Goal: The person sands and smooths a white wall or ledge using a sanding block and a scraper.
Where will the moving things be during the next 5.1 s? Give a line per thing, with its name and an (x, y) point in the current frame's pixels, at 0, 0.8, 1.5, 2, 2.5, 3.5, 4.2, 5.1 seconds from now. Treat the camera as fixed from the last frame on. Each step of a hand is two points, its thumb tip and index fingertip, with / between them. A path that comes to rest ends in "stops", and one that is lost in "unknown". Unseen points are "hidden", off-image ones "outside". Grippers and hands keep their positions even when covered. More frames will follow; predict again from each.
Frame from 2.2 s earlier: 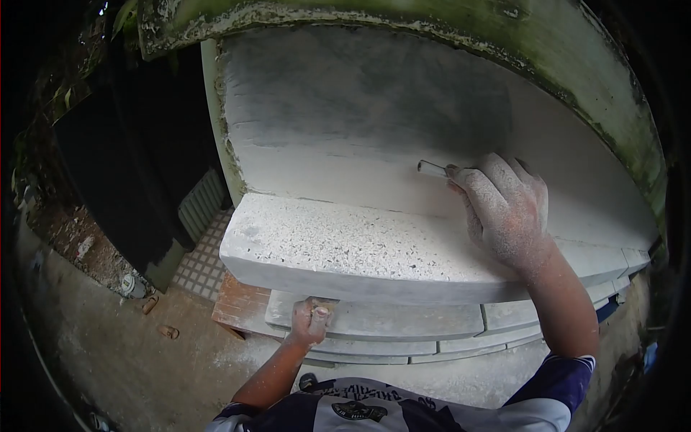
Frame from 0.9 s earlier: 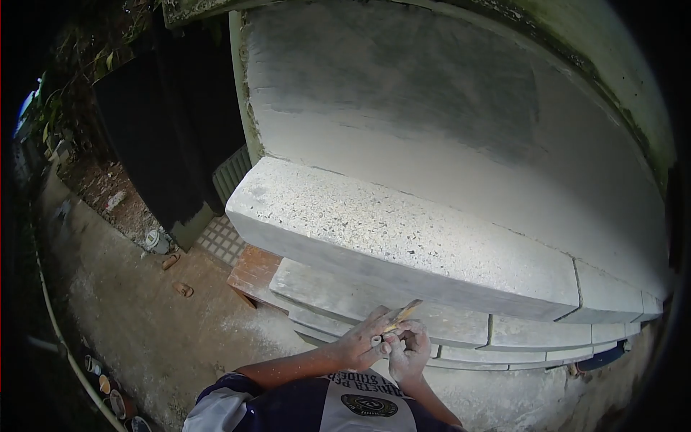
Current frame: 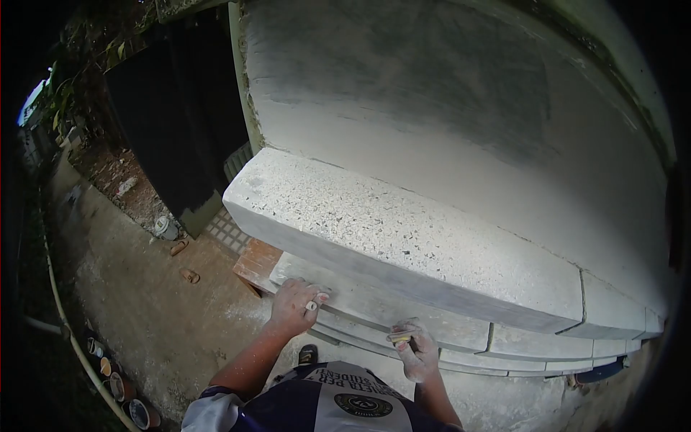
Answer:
yellow rusty-bladed scraper: (402, 337) (540, 193) (541, 175) (527, 165) (525, 154) (539, 170) (537, 180) (512, 167)
small metal tool with white handle: (311, 307) (314, 273) hidden hidden hidden hidden hidden hidden
left hand: (321, 299)/(323, 293) (320, 275)/(308, 269) (318, 273)/(311, 264) (318, 272)/(312, 259) (319, 276)/(312, 258) (318, 272)/(312, 257) (318, 271)/(312, 258) (317, 273)/(310, 264)
right hand: (394, 342)/(395, 328) (564, 236)/(538, 184) (546, 209)/(532, 169) (537, 198)/(516, 153) (539, 191)/(516, 148) (545, 202)/(524, 161) (544, 212)/(529, 171) (521, 208)/(504, 164)

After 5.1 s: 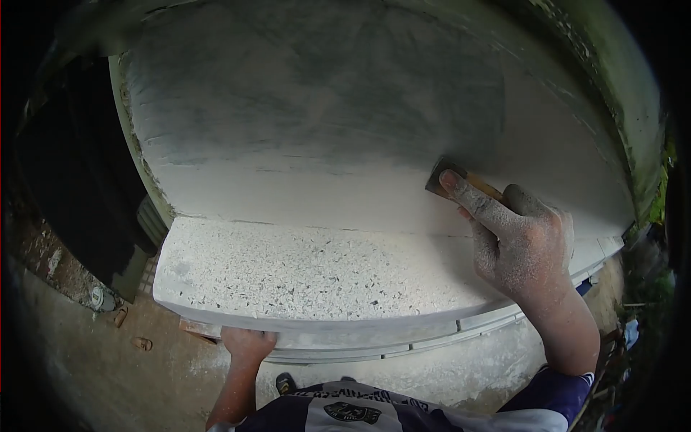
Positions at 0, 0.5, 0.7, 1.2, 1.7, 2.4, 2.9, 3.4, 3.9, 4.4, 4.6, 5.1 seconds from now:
yellow rusty-bladed scraper: (462, 183) (477, 185) (463, 172) (459, 180) (469, 182) (462, 176) (470, 179) (462, 185) stops
right hand: (476, 220)/(455, 184) (480, 212)/(471, 179) (466, 199)/(451, 165) (466, 211)/(451, 180) (467, 210)/(455, 174) (463, 208)/(451, 170) (465, 205)/(456, 169) (464, 217)/(453, 177) (462, 214)/(452, 180) stops

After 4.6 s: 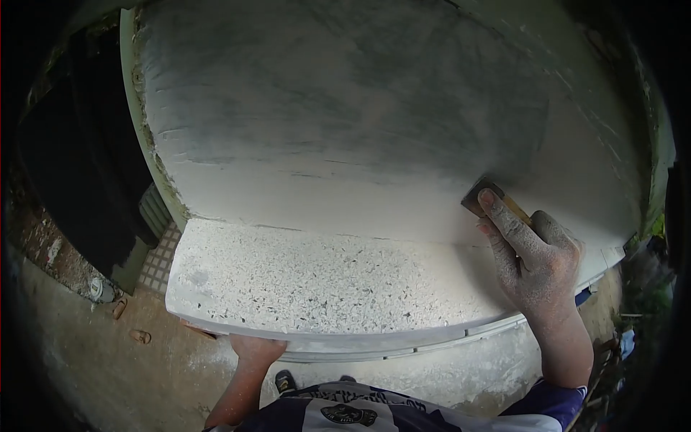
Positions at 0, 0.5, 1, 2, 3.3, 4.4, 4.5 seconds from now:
yellow rusty-bladed scraper: (496, 201) (495, 201) (506, 205) (454, 191) (473, 182) (489, 192) (473, 185)
left hand: (283, 326)/(271, 306) (281, 324)/(270, 316) (280, 324)/(270, 315) (282, 325)/(274, 317) (280, 327)/(271, 328) (282, 325)/(274, 321) (281, 324)/(274, 323)
right hand: (492, 227)/(488, 194) (489, 230)/(488, 195) (494, 222)/(488, 187) (453, 221)/(440, 184) (468, 220)/(461, 179) (504, 222)/(511, 222) (491, 217)/(500, 221)

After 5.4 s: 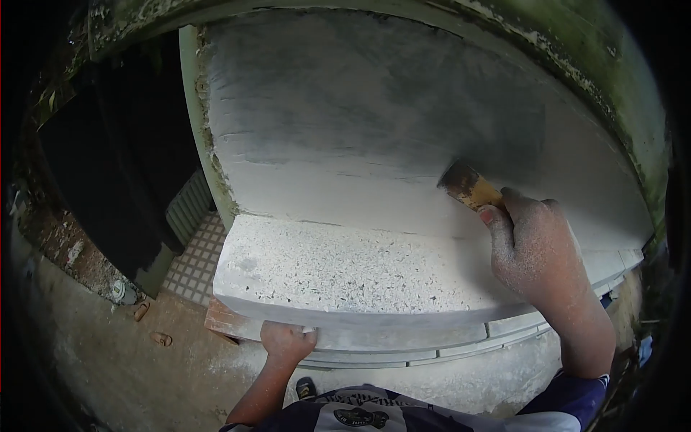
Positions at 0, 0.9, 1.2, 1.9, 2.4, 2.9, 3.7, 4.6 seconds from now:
yellow rusty-bladed scraper: (474, 189) (442, 181) (487, 191) (500, 194) (478, 191) (475, 191) (491, 195) (478, 188)
right hand: (492, 214)/(501, 224) (465, 206)/(479, 213) (498, 213)/(509, 226) (513, 217)/(524, 231) (494, 215)/(507, 227) (496, 220)/(504, 230) (506, 222)/(512, 230) (504, 216)/(510, 221)

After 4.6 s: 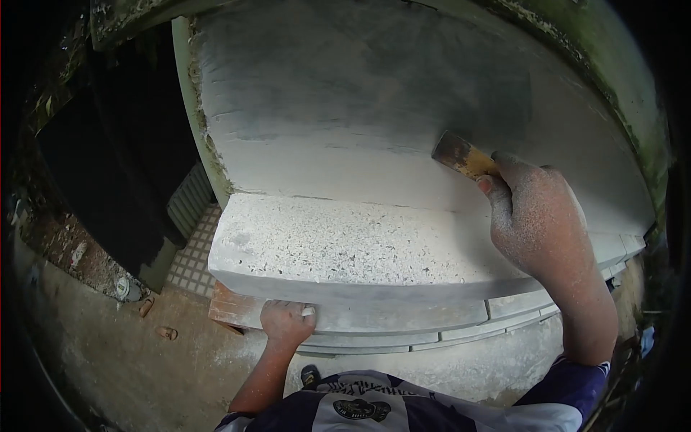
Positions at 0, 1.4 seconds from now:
yellow rusty-bladed scraper: (468, 159) (512, 178)
right hand: (494, 186)/(502, 192) (514, 194)/(524, 205)

